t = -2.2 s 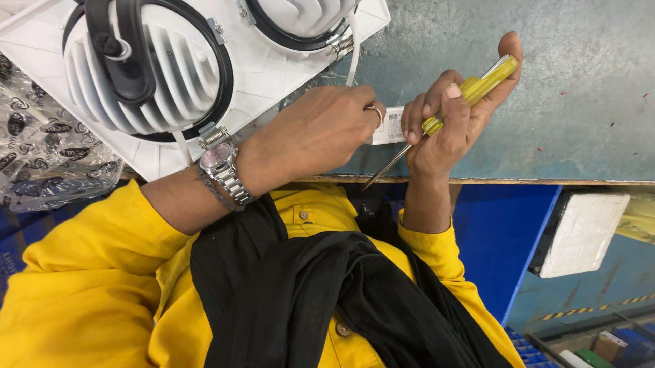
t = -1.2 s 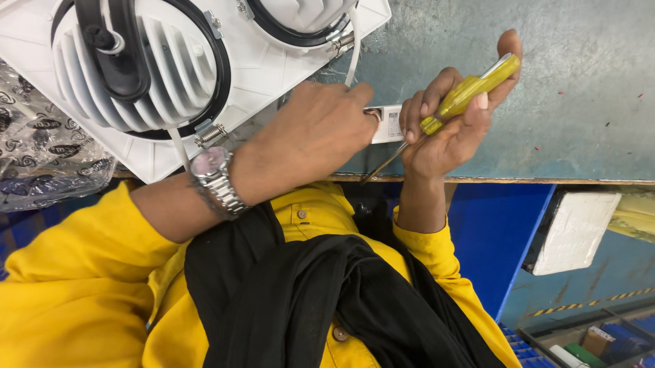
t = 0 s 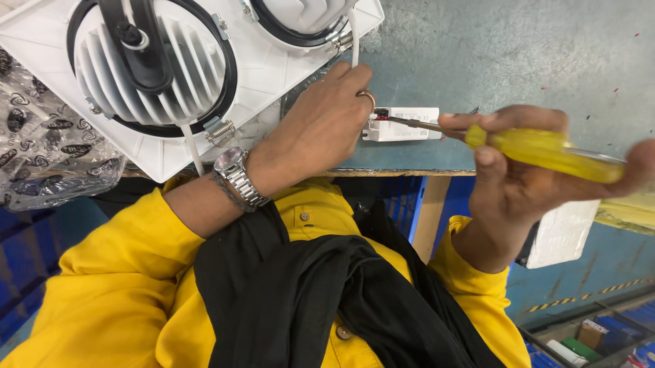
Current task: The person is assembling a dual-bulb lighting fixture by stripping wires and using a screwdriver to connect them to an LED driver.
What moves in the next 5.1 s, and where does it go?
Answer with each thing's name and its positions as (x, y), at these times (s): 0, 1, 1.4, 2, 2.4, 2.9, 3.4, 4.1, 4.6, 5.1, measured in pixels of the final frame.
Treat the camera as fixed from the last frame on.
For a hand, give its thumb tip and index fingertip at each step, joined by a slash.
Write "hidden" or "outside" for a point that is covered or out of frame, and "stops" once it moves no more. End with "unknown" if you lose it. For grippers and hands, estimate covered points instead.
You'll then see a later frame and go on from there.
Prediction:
yellow screwdriver: (501, 142) (504, 125) (493, 140) (499, 150) (521, 122) (455, 125) (459, 117) (468, 83) hidden hidden
white LED driver box: (403, 124) (403, 124) (403, 124) (403, 124) (403, 124) (403, 125) (406, 122) (435, 72) (444, 38) (444, 38)
white lamp cable: (192, 149) (192, 149) (192, 149) (192, 149) (192, 149) (192, 149) (202, 153) (212, 157) (294, 83) (278, 156)
white lamp cable: (355, 46) (360, 47) (360, 49) (361, 54) (360, 55) (364, 48) (384, 45) stops
left hand: (350, 120)/(354, 116) (356, 119)/(356, 117) (356, 122)/(355, 117) (360, 131)/(362, 126) (362, 133)/(366, 126) (367, 125)/(370, 116) (282, 156)/(330, 129) (181, 161)/(227, 137) (263, 106)/(258, 94) (293, 173)/(321, 146)
right hand: (494, 143)/(568, 145) (482, 118)/(615, 141) (472, 140)/(605, 168) (467, 140)/(494, 130) (522, 120)/(607, 106) (448, 107)/(482, 70) (416, 117)/(446, 76) (443, 99)/(449, 65) unknown

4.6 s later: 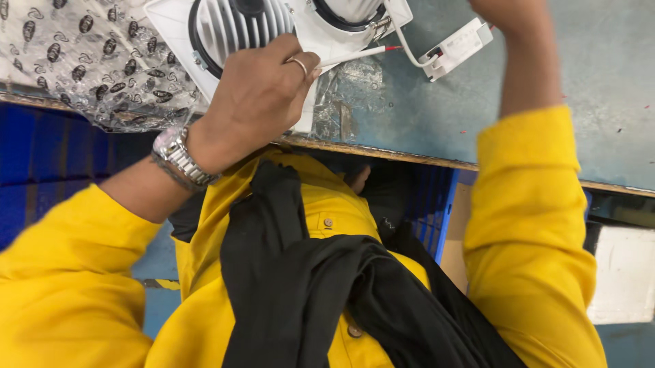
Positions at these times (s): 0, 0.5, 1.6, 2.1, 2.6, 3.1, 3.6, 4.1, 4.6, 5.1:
yellow screwdriver: hidden hidden (406, 122) (414, 118) (423, 121) (420, 129) (417, 134) (462, 143) (499, 158) (529, 129)
white LED driver box: hidden hidden (367, 116) (376, 110) (384, 109) (378, 120) (375, 129) (381, 137) stops
white lamp cable: (338, 61) (321, 116) (283, 111) (306, 87) (320, 87) (314, 101) (299, 95) (289, 102) (284, 106) (291, 107)
left hand: (313, 77)/(310, 68) (331, 131)/(355, 109) (357, 142)/(355, 132) (371, 149)/(379, 138) (360, 140)/(366, 133) (358, 142)/(356, 133) (345, 141)/(345, 133) stops

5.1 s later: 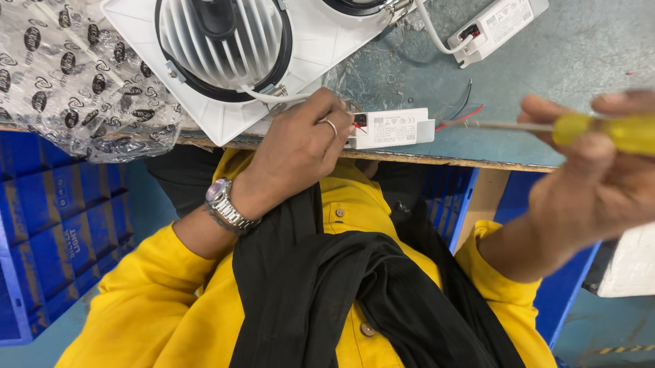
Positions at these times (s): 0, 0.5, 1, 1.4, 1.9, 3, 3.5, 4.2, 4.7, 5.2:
yellow screwdriver: (573, 130) (522, 99) (484, 135) (493, 126) (472, 131) (469, 149) (470, 146) (464, 141) (427, 135) (438, 123)
white lamp cable: (287, 98) (293, 104) (293, 107) (295, 106) (296, 107) (297, 109) (296, 112) (275, 105) (275, 98) (274, 91)
left hand: (348, 131)/(346, 122) (341, 138)/(344, 129) (344, 139)/(342, 126) (339, 141)/(342, 127) (340, 142)/(340, 128) (342, 139)/(340, 127) (344, 146)/(356, 127) (356, 133)/(355, 130) (353, 126)/(349, 130) (353, 127)/(348, 136)
right hand: (585, 127)/(620, 117) (504, 108)/(647, 88) (474, 142)/(565, 104) (481, 121)/(527, 97) (440, 126)/(474, 114) (437, 140)/(526, 128) (434, 133)/(491, 120) (409, 142)/(431, 124) (378, 120)/(384, 113) (394, 123)/(394, 120)

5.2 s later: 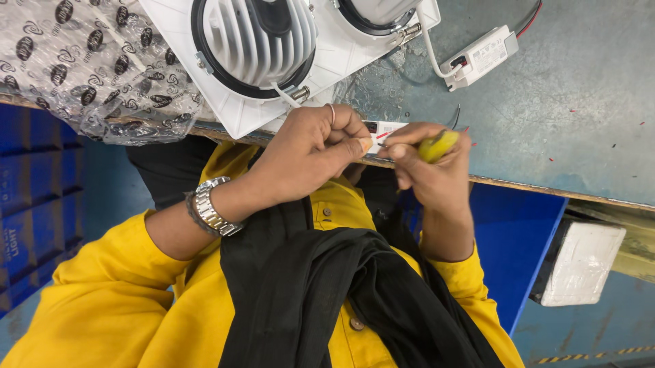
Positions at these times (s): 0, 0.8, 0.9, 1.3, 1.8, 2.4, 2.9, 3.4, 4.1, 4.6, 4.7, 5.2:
yellow screwdriver: (437, 147) (428, 167) (423, 173) (430, 136) (452, 184) (428, 176) (481, 164) (445, 178) (463, 205) (433, 176) (438, 182) (481, 176)
white lamp cable: (296, 104) (293, 105) (294, 106) (312, 114) (302, 110) (307, 118) (313, 125) (311, 116) (302, 116) (301, 113) (306, 115) (313, 121)
left hand: (368, 144)/(361, 152) (364, 153)/(359, 161) (367, 158)/(360, 160) (353, 159)/(356, 152) (363, 161)/(361, 161) (355, 163)/(355, 159) (362, 170)/(361, 159) (368, 169)/(359, 166) (373, 148)/(365, 151) (374, 147)/(366, 156) (377, 155)/(370, 154) (377, 165)/(369, 159)
right hand: (398, 144)/(397, 141) (382, 150)/(386, 139) (383, 150)/(388, 140) (394, 151)/(397, 155) (406, 166)/(410, 157) (389, 160)/(392, 158) (425, 164)/(431, 163) (398, 168)/(395, 163) (410, 159)/(428, 160) (388, 146)/(399, 145) (393, 148)/(407, 147) (415, 171)/(434, 154)

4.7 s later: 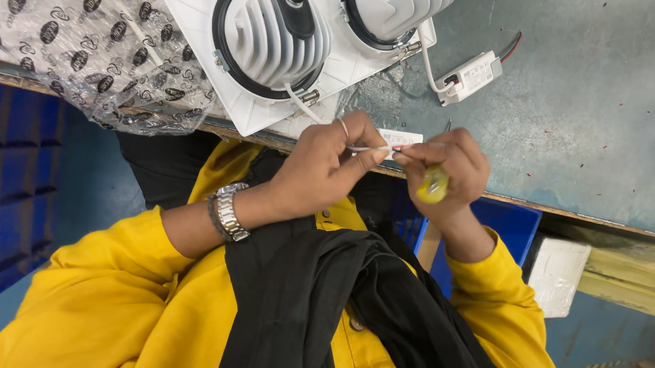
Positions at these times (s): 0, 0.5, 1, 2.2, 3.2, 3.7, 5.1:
yellow screwdriver: (434, 184) (473, 181) (428, 184) (449, 175) (417, 176) (456, 172) (471, 172)
white LED driver box: (398, 142) (398, 142) (398, 142) (398, 142) (398, 142) (398, 142) (374, 134)
white lamp cable: (313, 116) (319, 122) (308, 116) (301, 108) (311, 103) (313, 100) (314, 105)
left hand: (379, 156)/(372, 155) (378, 166)/(371, 161) (378, 151)/(369, 154) (359, 162)/(367, 153) (359, 143)/(356, 136) (355, 144)/(352, 135) (342, 154)/(335, 146)
right hand: (393, 152)/(406, 151) (412, 174)/(429, 160) (397, 148)/(403, 149) (398, 159)/(407, 158) (398, 165)/(397, 162) (479, 165)/(469, 127) (440, 162)/(461, 144)

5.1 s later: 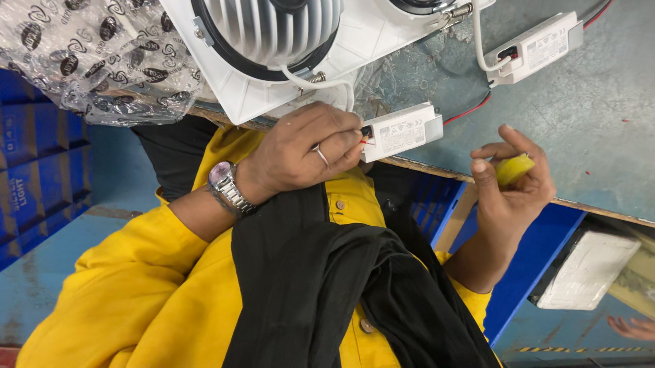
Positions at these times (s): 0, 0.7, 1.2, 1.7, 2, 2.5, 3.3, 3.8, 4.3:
yellow screwdriver: (510, 171) (502, 173) (557, 192) (553, 181) (561, 192) (516, 187) (494, 177) (489, 179) (498, 179)
white LED driver box: (401, 132) (398, 131) (396, 135) (394, 139) (392, 139) (394, 143) (391, 142) (399, 143) (402, 144)
white lamp cable: (333, 84) (333, 83) (336, 87) (331, 91) (328, 91) (329, 92) (328, 93) (328, 96) (323, 101)
left hand: (361, 143)/(353, 134) (356, 150)/(353, 137) (344, 152)/(351, 136) (348, 160)/(352, 138) (351, 161)/(352, 136) (352, 160)/(353, 139) (353, 157)/(354, 137) (353, 159)/(360, 138) (339, 162)/(325, 157)
right hand: (474, 156)/(502, 136) (476, 173)/(526, 134) (548, 196)/outside (546, 190)/outside (555, 193)/outside (486, 178)/(542, 170) (466, 166)/(498, 153) (457, 164)/(510, 147) (469, 168)/(552, 152)

